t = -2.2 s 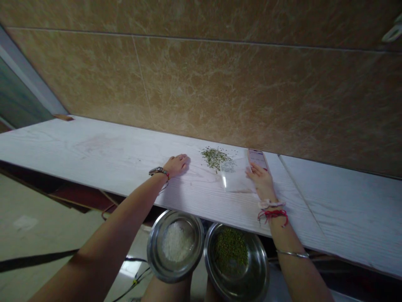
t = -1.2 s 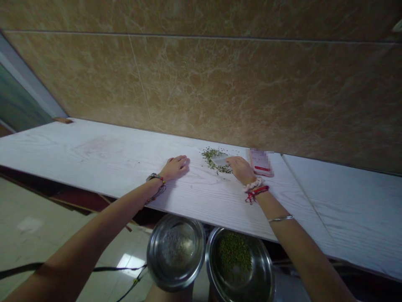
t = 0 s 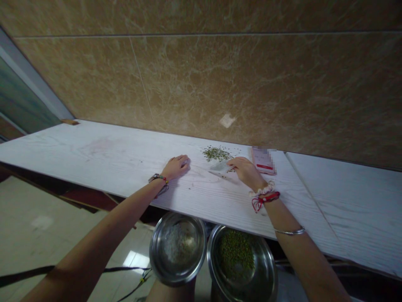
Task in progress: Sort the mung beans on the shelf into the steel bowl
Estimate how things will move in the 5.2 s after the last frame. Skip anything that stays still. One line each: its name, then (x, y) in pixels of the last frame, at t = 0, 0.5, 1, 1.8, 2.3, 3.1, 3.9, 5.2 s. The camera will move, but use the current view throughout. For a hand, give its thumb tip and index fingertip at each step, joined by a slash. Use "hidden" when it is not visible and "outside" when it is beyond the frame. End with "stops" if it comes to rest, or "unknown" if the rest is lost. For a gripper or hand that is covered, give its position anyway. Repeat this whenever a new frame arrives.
translucent plastic scraper: (221, 169) (207, 179) (207, 200) (216, 167) (231, 188) (258, 196) (255, 200) (252, 195)
pile of green mung beans: (217, 154) (218, 158) (218, 158) (213, 157) (221, 162) stops
left hand: (186, 165)/(189, 160) (184, 165)/(188, 159) (185, 165)/(189, 161) (184, 164)/(187, 160) (184, 164)/(187, 160) (187, 168)/(191, 166) (194, 182)/(194, 171) (193, 181)/(195, 173)
right hand: (233, 166)/(225, 166) (218, 174)/(208, 174) (222, 198)/(211, 203) (225, 163)/(216, 165) (247, 195)/(236, 194) (275, 208)/(265, 201) (273, 210)/(260, 204) (265, 202)/(255, 196)

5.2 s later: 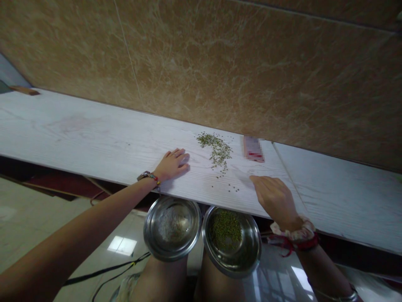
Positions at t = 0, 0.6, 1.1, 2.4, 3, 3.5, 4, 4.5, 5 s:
translucent plastic scraper: (245, 178) (239, 179) (237, 178) (237, 176) (238, 180) (239, 191) (242, 190) (239, 187) (238, 186)
right hand: (257, 184)/(247, 179) (251, 185)/(244, 181) (249, 184)/(240, 181) (252, 183)/(241, 179) (253, 190)/(240, 185) (258, 201)/(243, 195) (259, 197)/(246, 193) (258, 195)/(246, 190) (256, 193)/(245, 189)

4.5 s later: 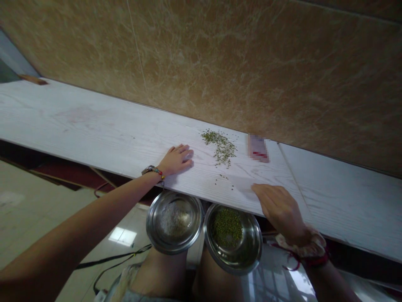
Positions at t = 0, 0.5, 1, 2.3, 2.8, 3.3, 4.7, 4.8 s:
translucent plastic scraper: (244, 185) (243, 185) (240, 183) (243, 181) (240, 179) (238, 178) (252, 181) (254, 180)
left hand: (191, 161)/(191, 153) (191, 162)/(191, 154) (191, 161)/(192, 154) (191, 162)/(192, 154) (191, 162)/(192, 154) (190, 161)/(192, 154) (193, 171)/(200, 162) (193, 172)/(202, 163)
right hand: (263, 195)/(250, 189) (261, 192)/(250, 188) (258, 192)/(246, 187) (259, 187)/(246, 182) (255, 186)/(244, 183) (253, 185)/(242, 181) (276, 187)/(261, 181) (274, 187)/(261, 179)

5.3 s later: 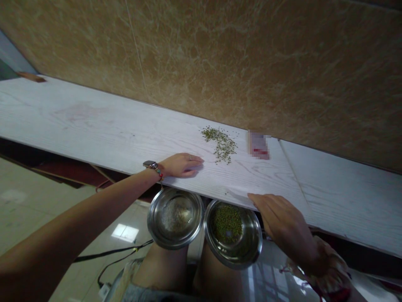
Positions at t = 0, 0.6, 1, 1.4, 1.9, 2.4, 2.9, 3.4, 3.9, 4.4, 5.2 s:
translucent plastic scraper: (243, 198) (251, 179) (246, 161) (243, 163) (244, 178) (254, 172) (255, 181) (260, 188) (256, 191) (254, 184) (253, 183)
left hand: (195, 172)/(201, 167) (193, 162)/(197, 154) (190, 158)/(192, 150) stops
right hand: (261, 206)/(248, 199) (268, 184)/(257, 177) (256, 158)/(248, 154) (255, 165)/(244, 161) (263, 187)/(246, 180) (270, 177)/(260, 170) (274, 189)/(259, 181) (280, 197)/(266, 189) (278, 203)/(260, 191) (273, 192)/(258, 183) (271, 192)/(255, 182)

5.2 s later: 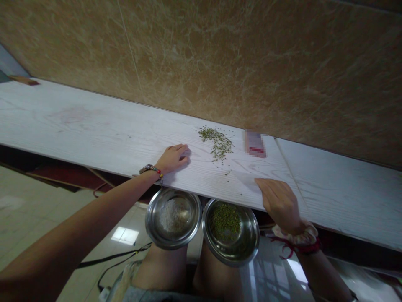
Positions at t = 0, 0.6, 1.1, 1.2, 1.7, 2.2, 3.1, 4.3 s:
translucent plastic scraper: (249, 181) (247, 177) (246, 177) (245, 177) (243, 177) (250, 188) (248, 190) (245, 174)
left hand: (186, 158)/(189, 151) (186, 158)/(190, 151) (186, 158)/(189, 151) (187, 158)/(189, 151) (186, 158)/(188, 150) (186, 158)/(189, 151) (186, 158)/(189, 151) (194, 173)/(202, 166)
right hand: (267, 189)/(251, 180) (265, 184)/(251, 176) (265, 184)/(250, 177) (264, 185)/(248, 178) (263, 182)/(248, 178) (272, 195)/(256, 191) (271, 198)/(253, 191) (263, 181)/(251, 175)

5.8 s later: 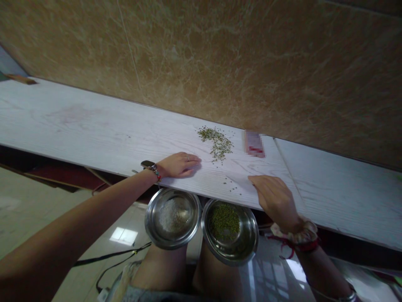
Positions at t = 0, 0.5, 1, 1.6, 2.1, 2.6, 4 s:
translucent plastic scraper: (242, 179) (236, 173) (234, 166) (235, 165) (232, 166) (235, 169) (230, 167)
right hand: (260, 187)/(247, 180) (250, 177)/(241, 171) (247, 170)/(238, 165) (248, 168)/(240, 164) (245, 169)/(235, 164) (250, 172)/(239, 168) (241, 169)/(234, 164)

